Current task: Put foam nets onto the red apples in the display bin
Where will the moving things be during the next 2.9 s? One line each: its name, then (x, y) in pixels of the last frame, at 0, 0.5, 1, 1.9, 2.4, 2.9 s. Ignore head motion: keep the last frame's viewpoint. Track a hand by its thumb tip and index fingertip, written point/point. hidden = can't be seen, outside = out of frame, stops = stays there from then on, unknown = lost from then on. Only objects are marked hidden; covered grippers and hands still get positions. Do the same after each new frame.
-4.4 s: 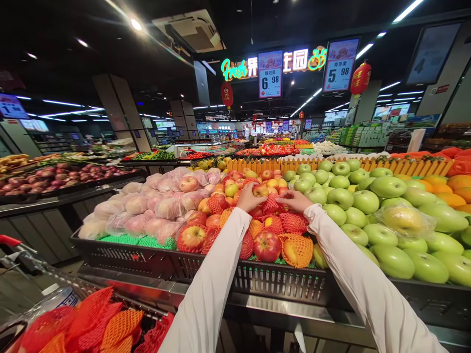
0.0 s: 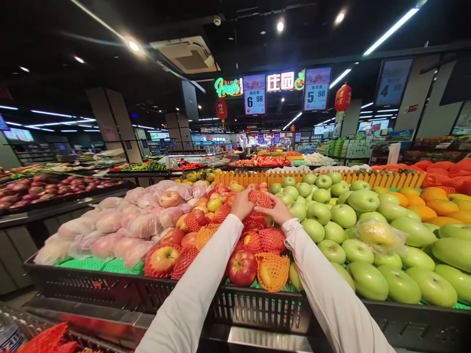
red foam net: (261, 199) (240, 194) (245, 206) (251, 205) (248, 203) (246, 197)
red-yellow apple: hidden hidden hidden (253, 203) (243, 196) (252, 205)
right hand: (254, 207)/(257, 196) (256, 196)/(255, 187) (252, 205)/(257, 199) (256, 193)/(257, 191) (250, 198)/(254, 192) (253, 192)/(255, 192)

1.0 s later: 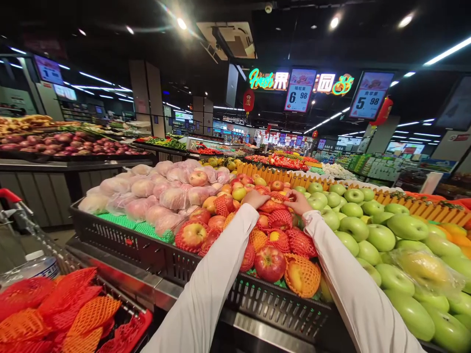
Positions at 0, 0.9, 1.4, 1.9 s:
red foam net: (274, 203) (283, 203) (281, 200) (280, 194)
red-yellow apple: hidden (285, 202) (277, 192) (285, 203)
left hand: (274, 197)/(268, 196) (287, 207)/(281, 204) (281, 193)/(278, 196) unknown
right hand: (282, 203)/(287, 199) (290, 193)/(290, 191) (285, 197)/(288, 191) (290, 191)/(290, 191)

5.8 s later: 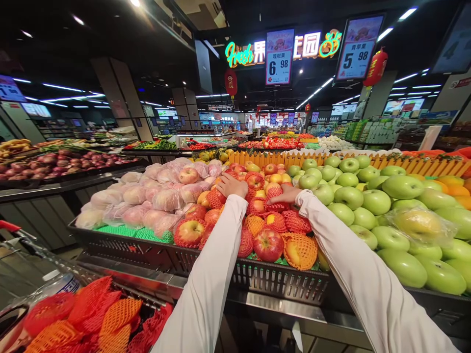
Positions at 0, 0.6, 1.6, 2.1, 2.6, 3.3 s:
red foam net: (277, 203) (286, 174) (265, 170) (255, 168) (277, 190) (282, 207)
left hand: (241, 183)/(226, 174) (267, 176)/(259, 163) unknown

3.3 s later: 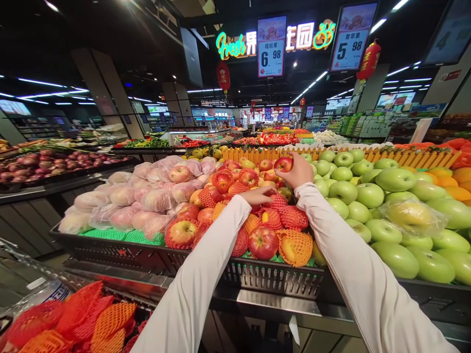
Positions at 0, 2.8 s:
red apple: (283, 166) (264, 196)
left hand: (270, 202)/(279, 196) (208, 238)/(216, 222)
right hand: (276, 171)/(287, 159) (263, 203)/(259, 188)

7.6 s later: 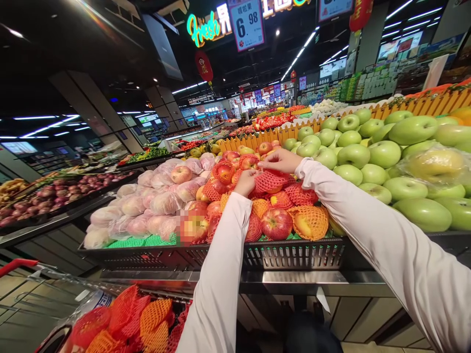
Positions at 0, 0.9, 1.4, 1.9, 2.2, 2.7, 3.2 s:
red foam net: (269, 181) (271, 184) (269, 165) (270, 168) (255, 154) (267, 158) (263, 160)
left hand: (270, 173)/(263, 178) (270, 169)/(262, 178) (257, 156)/(252, 151) (257, 155)/(255, 156) (269, 164)/(255, 148) (260, 159)/(251, 156) (249, 158)/(243, 157)
right hand: (257, 170)/(268, 174) (266, 185)/(276, 180) (260, 154)/(266, 158) (262, 149)/(258, 161) (265, 141)/(258, 157) (261, 160)/(260, 160) (261, 156)/(265, 151)

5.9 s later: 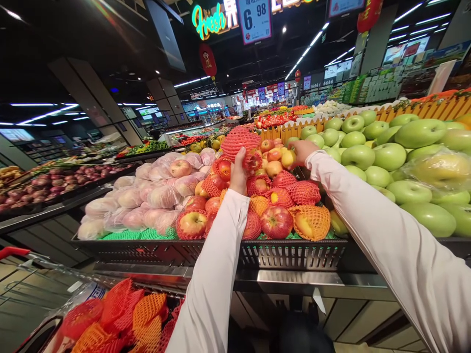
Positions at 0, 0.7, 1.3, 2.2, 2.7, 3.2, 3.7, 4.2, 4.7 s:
red foam net: (239, 143) (237, 143) (249, 147) (274, 153) (274, 175) (281, 154) (286, 162) hidden hidden
small yellow-red apple: (288, 159) (252, 158) (255, 163) (249, 161) (240, 157) stops
left hand: (239, 145)/(251, 149) (237, 149)/(248, 147) (261, 156)/(249, 150) (262, 167)/(250, 150) (253, 155)/(234, 143) (251, 149)/(235, 149) stops
right hand: (288, 166)/(288, 150) (266, 179)/(266, 160) (286, 179)/(288, 175) (267, 164)/(276, 145) (272, 188)/(271, 173) (278, 167)/(285, 150) (289, 174)/(289, 159) (275, 181)/(272, 167) (276, 183)/(277, 168)

